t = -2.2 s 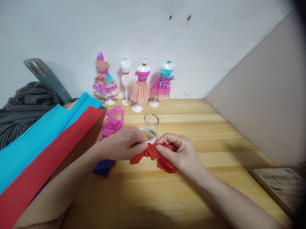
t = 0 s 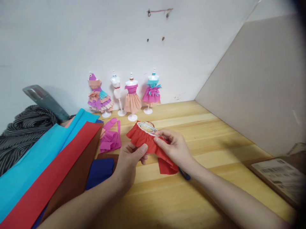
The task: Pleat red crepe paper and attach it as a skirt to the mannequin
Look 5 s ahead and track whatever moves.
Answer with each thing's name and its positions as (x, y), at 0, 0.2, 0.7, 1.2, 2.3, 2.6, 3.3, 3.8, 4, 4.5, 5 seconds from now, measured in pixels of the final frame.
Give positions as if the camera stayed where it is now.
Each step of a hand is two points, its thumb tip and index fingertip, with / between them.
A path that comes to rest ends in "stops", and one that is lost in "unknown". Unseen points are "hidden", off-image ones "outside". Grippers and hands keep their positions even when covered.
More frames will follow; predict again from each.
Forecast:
red crepe paper strip: (152, 145) (154, 146) (148, 162) (150, 158) (150, 155) (150, 156) (146, 159) (146, 159) (149, 161) (149, 164) (147, 163)
white tape roll: (147, 128) (148, 128) (145, 144) (141, 142) (139, 141) (139, 142) (140, 143) (141, 144) (141, 143) (142, 146) (142, 147)
left hand: (149, 145)/(146, 150) (156, 154)/(148, 161) (147, 152)/(145, 156) (146, 153)/(138, 164) (142, 150)/(131, 157) (143, 151)/(134, 160) (142, 153)/(133, 160) (144, 152)/(134, 159) (143, 151)/(134, 158) (143, 154)/(133, 161) (143, 155)/(135, 162)
right hand: (154, 139)/(154, 140) (155, 137)/(154, 140) (151, 152)/(150, 156) (151, 152)/(143, 145) (148, 153)/(156, 158) (149, 156)/(156, 163) (150, 158)/(155, 170) (149, 159)/(155, 170) (147, 156)/(153, 165) (147, 165)/(152, 167) (145, 154)/(152, 161)

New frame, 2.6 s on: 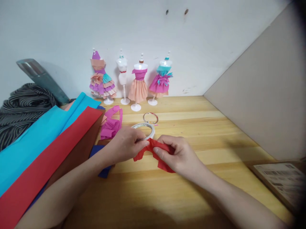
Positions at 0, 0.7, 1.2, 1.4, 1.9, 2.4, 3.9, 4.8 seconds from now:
red crepe paper strip: (154, 148) (150, 150) (150, 150) (153, 152) (153, 156) (151, 155) (157, 156) (154, 154)
white tape roll: (143, 132) (144, 134) (145, 134) (145, 133) (147, 137) (146, 137) (143, 134) (148, 139)
left hand: (147, 141)/(136, 150) (145, 144)/(135, 150) (147, 143)/(137, 149) (148, 142)/(137, 148) (147, 145)/(136, 150) (147, 146)/(137, 151) (147, 146)/(137, 153) (147, 148)/(143, 153)
right hand: (153, 148)/(160, 155) (154, 150)/(159, 162) (153, 150)/(159, 162) (152, 147)/(156, 156) (153, 156)/(156, 159) (150, 145)/(156, 153) (149, 143)/(158, 152) (153, 143)/(161, 148)

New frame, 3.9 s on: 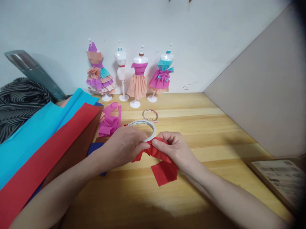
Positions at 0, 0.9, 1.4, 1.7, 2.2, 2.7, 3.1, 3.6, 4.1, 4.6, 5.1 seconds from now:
red crepe paper strip: (157, 154) (154, 152) (152, 151) (150, 152) (150, 152) (152, 158) (151, 160) (155, 154) (158, 151) (156, 148) (154, 153)
white tape roll: (142, 131) (148, 137) (146, 135) (148, 136) (148, 136) (147, 140) (148, 141) (146, 134) (142, 127) (144, 129) (146, 131)
left hand: (147, 144)/(136, 151) (146, 146)/(143, 151) (146, 145)/(138, 150) (146, 146)/(141, 152) (147, 147)/(141, 153) (146, 154)/(142, 156) (152, 148)/(139, 154) (152, 148)/(140, 151) (150, 142)/(140, 143) (154, 145)/(138, 148) (157, 146)/(140, 149)
right hand: (149, 141)/(158, 150) (154, 141)/(161, 146) (154, 144)/(154, 148) (155, 142)/(154, 147) (153, 143)/(157, 143) (149, 149)/(152, 146) (147, 150)/(151, 149) (153, 148)/(145, 136) (156, 142)/(159, 138) (154, 147)/(159, 151) (154, 149)/(155, 154)

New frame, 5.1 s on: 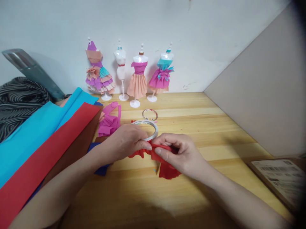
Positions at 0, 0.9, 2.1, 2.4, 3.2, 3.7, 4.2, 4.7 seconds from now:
red crepe paper strip: (154, 153) (156, 152) (153, 149) (154, 149) (154, 150) (153, 150) (149, 157) (147, 159)
white tape roll: (145, 130) (147, 132) (144, 130) (145, 131) (146, 131) (146, 133) (147, 142) (144, 144)
left hand: (157, 145)/(140, 148) (155, 149)/(142, 152) (150, 142)/(136, 150) (151, 143)/(135, 151) (154, 145)/(135, 153) (154, 150)/(141, 156) (148, 149)/(134, 151) (145, 132)/(141, 151)
right hand: (154, 149)/(155, 153) (154, 145)/(162, 149) (154, 146)/(156, 152) (155, 144)/(157, 149) (153, 143)/(164, 146) (152, 142)/(167, 139) (150, 148)/(153, 150) (148, 149)/(152, 152)

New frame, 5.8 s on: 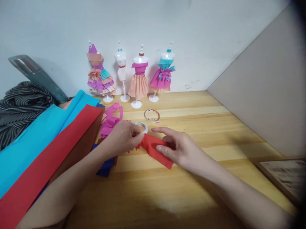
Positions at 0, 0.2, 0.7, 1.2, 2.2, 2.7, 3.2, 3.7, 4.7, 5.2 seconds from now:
red crepe paper strip: (151, 146) (151, 140) (155, 149) (155, 151) (154, 153) (154, 152) (151, 157) (150, 158) (153, 143) (152, 147)
white tape roll: (139, 129) (140, 126) (145, 129) (145, 130) (149, 134) (149, 132) (149, 138) (147, 139) (141, 126) (144, 132)
left hand: (143, 137)/(132, 143) (143, 134)/(135, 144) (147, 139)/(135, 147) (148, 140)/(136, 148) (152, 144)/(141, 155) (153, 145)/(140, 155) (148, 154)/(140, 156) (149, 149)/(140, 155) (142, 137)/(140, 146) (145, 139)/(137, 148)
right hand: (156, 147)/(151, 136) (156, 143)/(159, 139) (155, 143)/(158, 149) (156, 143)/(157, 148) (156, 143)/(162, 145) (153, 142)/(160, 136) (150, 148)/(156, 144) (149, 152)/(154, 148) (158, 144)/(156, 136) (157, 148)/(159, 157)

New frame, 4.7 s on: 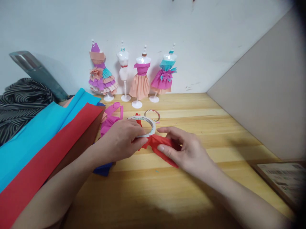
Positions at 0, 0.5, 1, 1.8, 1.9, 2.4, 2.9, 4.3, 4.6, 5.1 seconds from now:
red crepe paper strip: (154, 143) (153, 147) (153, 145) (156, 147) (156, 147) (157, 148) (153, 151) (158, 146) (154, 142) (171, 141)
white tape roll: (142, 126) (145, 131) (147, 130) (148, 129) (148, 130) (145, 129) (151, 136) (142, 116) (133, 113) (153, 114)
left hand: (144, 136)/(141, 145) (146, 139)/(138, 147) (148, 137)/(143, 145) (150, 140)/(144, 149) (150, 140)/(144, 149) (150, 141)/(142, 149) (152, 141)/(146, 148) (139, 126)/(135, 137) (130, 121)/(127, 131) (146, 116)/(136, 122)
right hand: (159, 144)/(157, 136) (158, 148)/(160, 156) (157, 146)/(153, 149) (156, 140)/(162, 150) (156, 140)/(161, 149) (152, 138)/(162, 148) (151, 140)/(164, 150) (172, 160)/(161, 154) (173, 154)/(170, 152) (201, 167)/(183, 156)

